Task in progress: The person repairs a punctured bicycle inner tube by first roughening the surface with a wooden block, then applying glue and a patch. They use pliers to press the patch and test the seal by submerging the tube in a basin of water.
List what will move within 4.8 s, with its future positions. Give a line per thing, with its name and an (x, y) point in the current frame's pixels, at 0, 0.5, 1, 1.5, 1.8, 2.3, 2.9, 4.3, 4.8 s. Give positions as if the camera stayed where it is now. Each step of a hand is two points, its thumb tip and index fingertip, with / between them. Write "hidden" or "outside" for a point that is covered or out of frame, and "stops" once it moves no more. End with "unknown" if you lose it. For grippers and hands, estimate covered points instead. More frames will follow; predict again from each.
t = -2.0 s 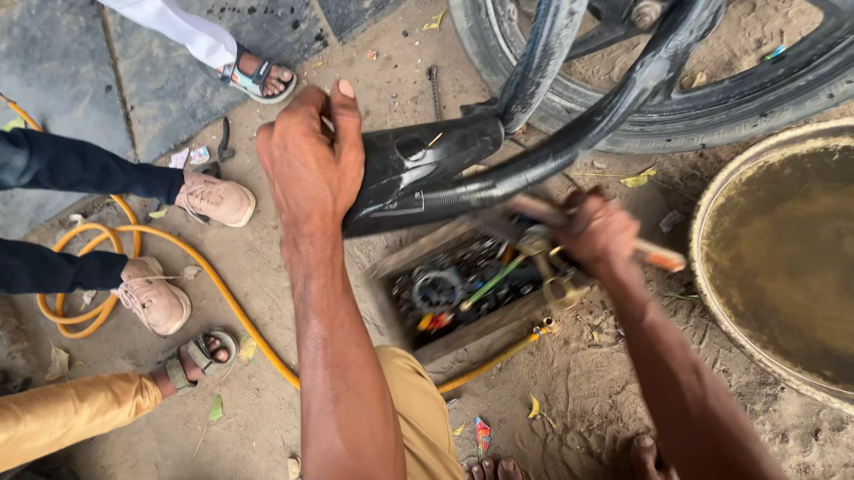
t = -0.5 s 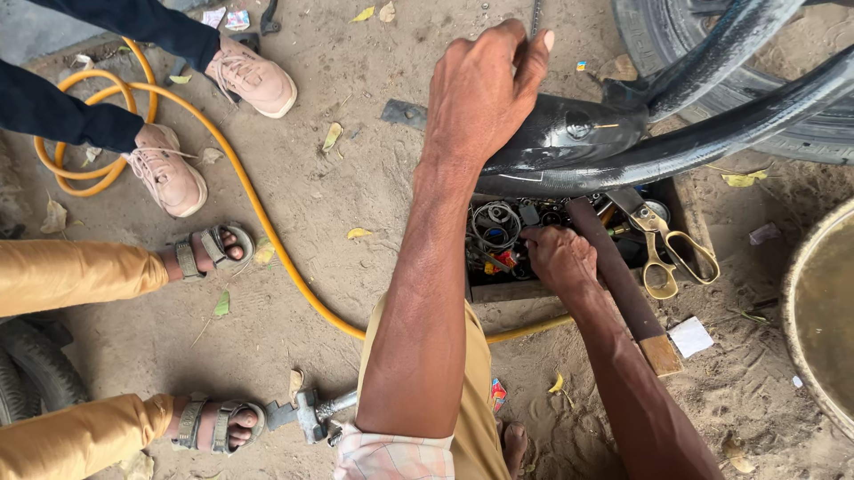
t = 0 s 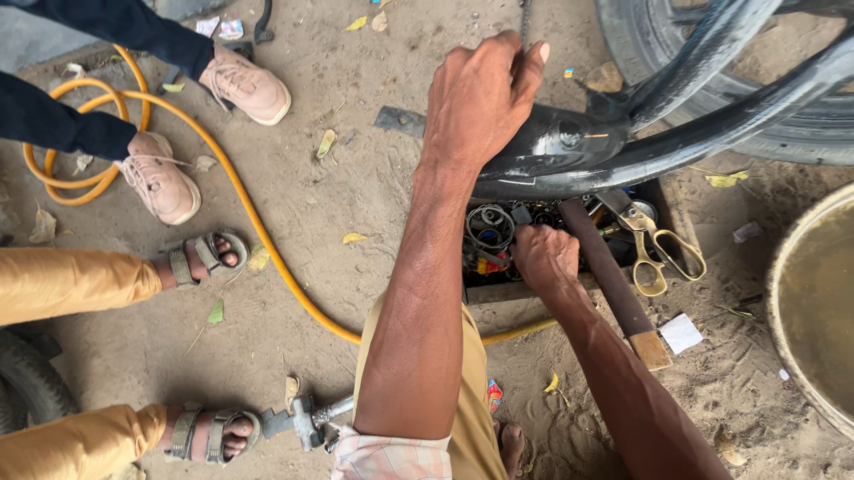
black rubber inner tube: (560, 147) (560, 150) (552, 214) (593, 270) (610, 273) (614, 265) (622, 255) (618, 262) (641, 296)
small blue cap: hidden (554, 230) outside outside outside outside hidden hidden hidden
thin wooden matchstick: (598, 135) (598, 135) (598, 135) (598, 135) (598, 135) (666, 202) (737, 273) hidden hidden
left hand: (544, 50)/(523, 71) (543, 55)/(518, 79) (548, 208)/(525, 185) (584, 319)/(551, 309) (587, 315)/(578, 297) (606, 315)/(601, 282) (593, 298)/(596, 286) (559, 309)/(567, 296) (577, 314)/(588, 320)
right hand: (507, 232)/(517, 249) (553, 225)/(554, 224) outside outside outside outside (640, 281)/(642, 266) (681, 133)/(697, 97) (766, 154)/(778, 134)

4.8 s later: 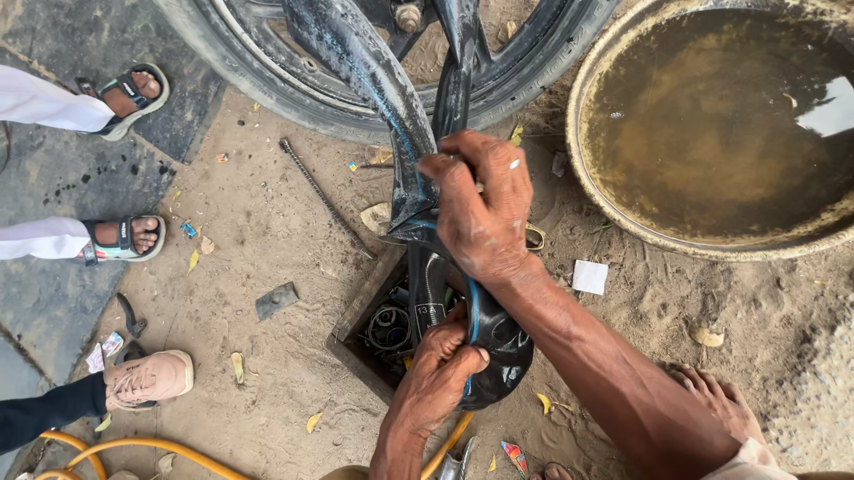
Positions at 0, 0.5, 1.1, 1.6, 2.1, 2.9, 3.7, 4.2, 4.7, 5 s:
black rubber inner tube: (487, 320) (477, 292) (479, 291) (444, 287) (445, 273) (488, 280) (545, 296) (505, 288) (228, 361) (93, 447)
wooden sanding block: (525, 312) (525, 312) (539, 329) (585, 279) (666, 238) (713, 224) (463, 88) outside (672, 208) (710, 204)
left hand: (480, 357)/(494, 351) (465, 361)/(482, 340) (464, 360)/(482, 328) (474, 358)/(454, 295) (469, 339)/(449, 279) (497, 340)/(495, 311) (535, 366)/(530, 343) (487, 354)/(496, 306) (215, 360)/(212, 342) (72, 471)/(55, 455)
right hand: (445, 173)/(430, 164) (567, 174)/(577, 189) (524, 294)/(516, 297) (636, 280)/(611, 266) (714, 194)/(640, 180) (744, 171)/(702, 152) (450, 104)/(404, 77) (717, 14)/outside (690, 138)/(666, 108) (737, 126)/(708, 90)

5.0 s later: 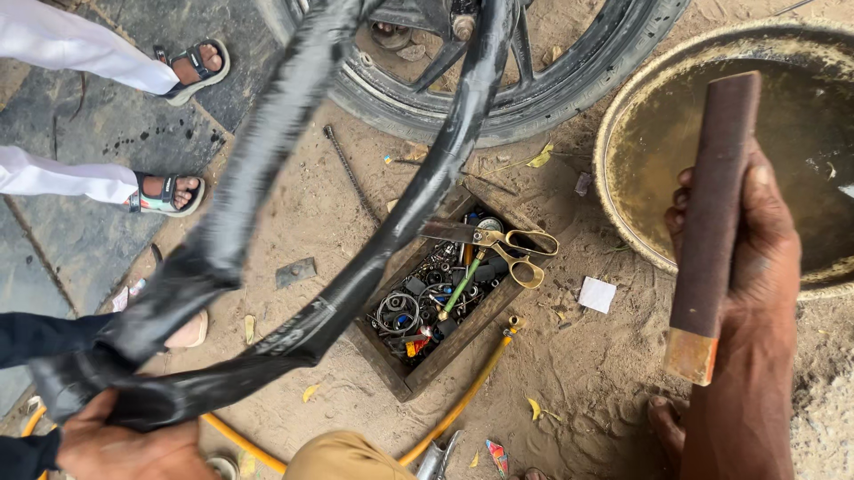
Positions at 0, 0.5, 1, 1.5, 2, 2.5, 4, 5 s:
black rubber inner tube: (120, 367) (390, 286) (468, 297) (481, 301) (477, 303) (465, 285) (463, 280) (465, 276)
wooden sanding block: (713, 227) (763, 231) (706, 241) (704, 243) (703, 244) (668, 250) (510, 265) (581, 230)
left hand: (101, 382)/(88, 366) (384, 337)/(385, 325) (480, 341)/(483, 318) (462, 328)/(466, 316) (446, 338)/(449, 321) (487, 330)/(469, 290) (485, 319)/(493, 308) (471, 312)/(473, 290)
right hand: (750, 163)/(730, 129) (815, 182)/(786, 161) (745, 187)/(719, 154) (735, 199)/(713, 184) (724, 207)/(693, 211) (690, 212)/(664, 201) (511, 194)/(521, 171) (586, 157)/(601, 167)

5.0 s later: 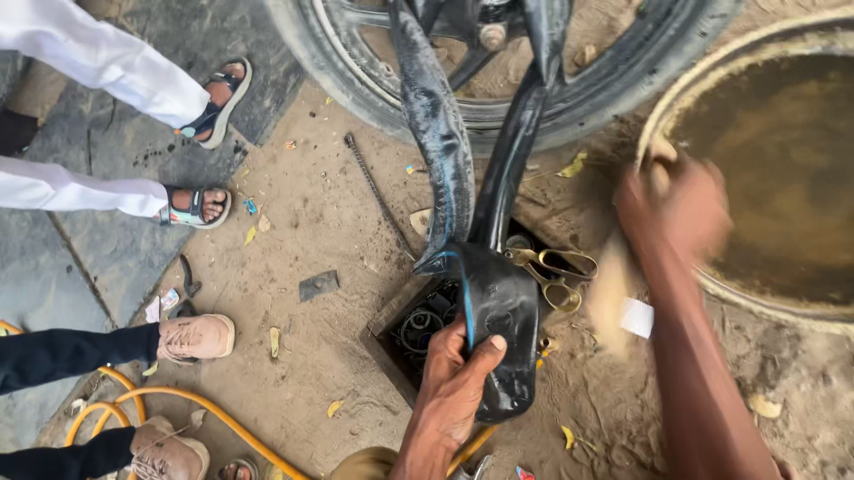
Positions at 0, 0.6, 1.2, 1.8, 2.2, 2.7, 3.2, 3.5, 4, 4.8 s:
black rubber inner tube: (500, 307) (490, 301) (498, 306) (508, 313) (507, 313) (506, 309) (504, 313) (511, 320) (514, 321) (482, 292)
wooden sanding block: (627, 253) (549, 313) (542, 264) (636, 268) (603, 222) (623, 265) (620, 330) (556, 231) (568, 219) (525, 324)
left hand: (507, 347)/(509, 322) (513, 353)/(521, 329) (511, 358)/(522, 331) (502, 345)/(504, 319) (500, 344)/(509, 316) (497, 351)/(507, 311) (497, 353)/(509, 312) (498, 372)/(513, 333) (502, 364)/(520, 327) (508, 360)/(520, 333)
right hand: (634, 175)/(650, 185) (564, 314)/(579, 297) (552, 193)/(578, 191) (630, 192)/(659, 180) (620, 155)/(641, 177) (621, 180)/(644, 175) (609, 226)/(633, 222) (568, 134)/(603, 140) (583, 151)/(599, 153) (520, 260)/(538, 238)

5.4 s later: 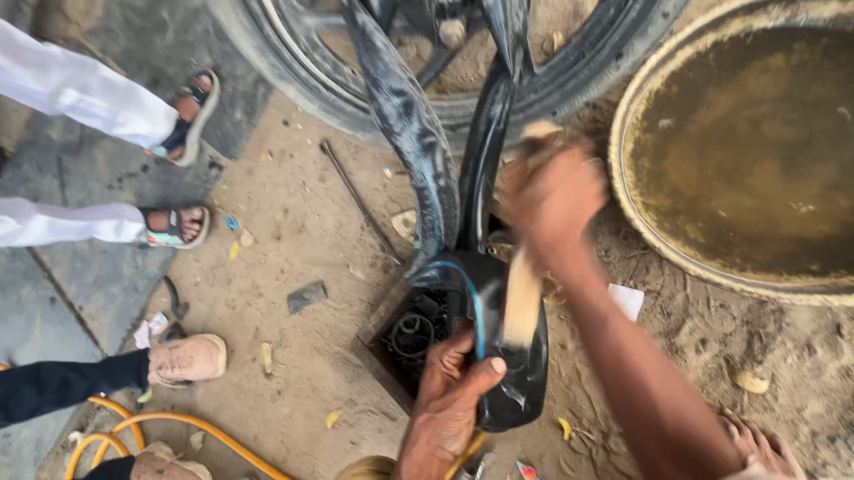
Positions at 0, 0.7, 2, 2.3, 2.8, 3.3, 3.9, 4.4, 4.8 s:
black rubber inner tube: (496, 320) (504, 312) (501, 306) (461, 274) (465, 272) (493, 297) (496, 306) (498, 304) (478, 288)
wooden sanding block: (528, 240) (598, 315) (554, 199) (511, 310) (516, 310) (540, 303) (532, 254) (540, 253) (530, 321)
left hand: (503, 372)/(512, 337) (501, 349)/(503, 323) (495, 341)/(505, 309) (494, 349)/(501, 320) (486, 347)/(479, 315) (496, 345)/(496, 311) (508, 360)/(519, 325) (501, 360)/(518, 322) (494, 359)/(495, 333)
right hand: (531, 161)/(552, 157) (594, 259)/(614, 271) (571, 121)/(587, 137) (499, 315)/(509, 275) (503, 315)/(510, 272) (562, 291)/(585, 261) (530, 173)/(565, 166) (546, 170)/(568, 177) (516, 302)/(525, 260)

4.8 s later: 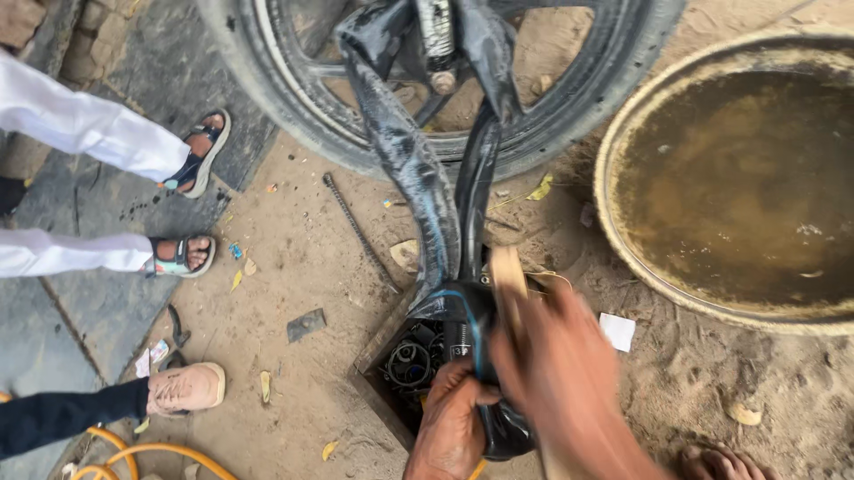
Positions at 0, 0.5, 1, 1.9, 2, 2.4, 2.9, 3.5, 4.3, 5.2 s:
black rubber inner tube: (474, 320) (468, 311) (471, 318) (486, 328) (475, 322) (486, 329) (494, 331) (473, 319) (498, 333) (504, 340)
wooden sanding block: (523, 353) (525, 351) (524, 350) (540, 337) (533, 345) (547, 331) (556, 326) (520, 344) (634, 284) (558, 244)
left hand: (490, 391)/(491, 366) (486, 392)/(485, 364) (484, 384)/(480, 358) (487, 384)/(483, 356) (489, 384)/(483, 356) (487, 374)/(494, 352) (490, 365)/(500, 341) (489, 367)/(495, 351) (490, 362)/(504, 335) (502, 373)/(511, 347)
right hand: (510, 334)/(517, 294) (501, 320)/(507, 282) (510, 330)/(519, 298) (551, 366)/(530, 311) (516, 316)/(526, 292) (569, 346)/(576, 325) (573, 333)/(587, 326) (517, 342)/(524, 305) (624, 197)/(637, 188) (566, 184)/(593, 163)

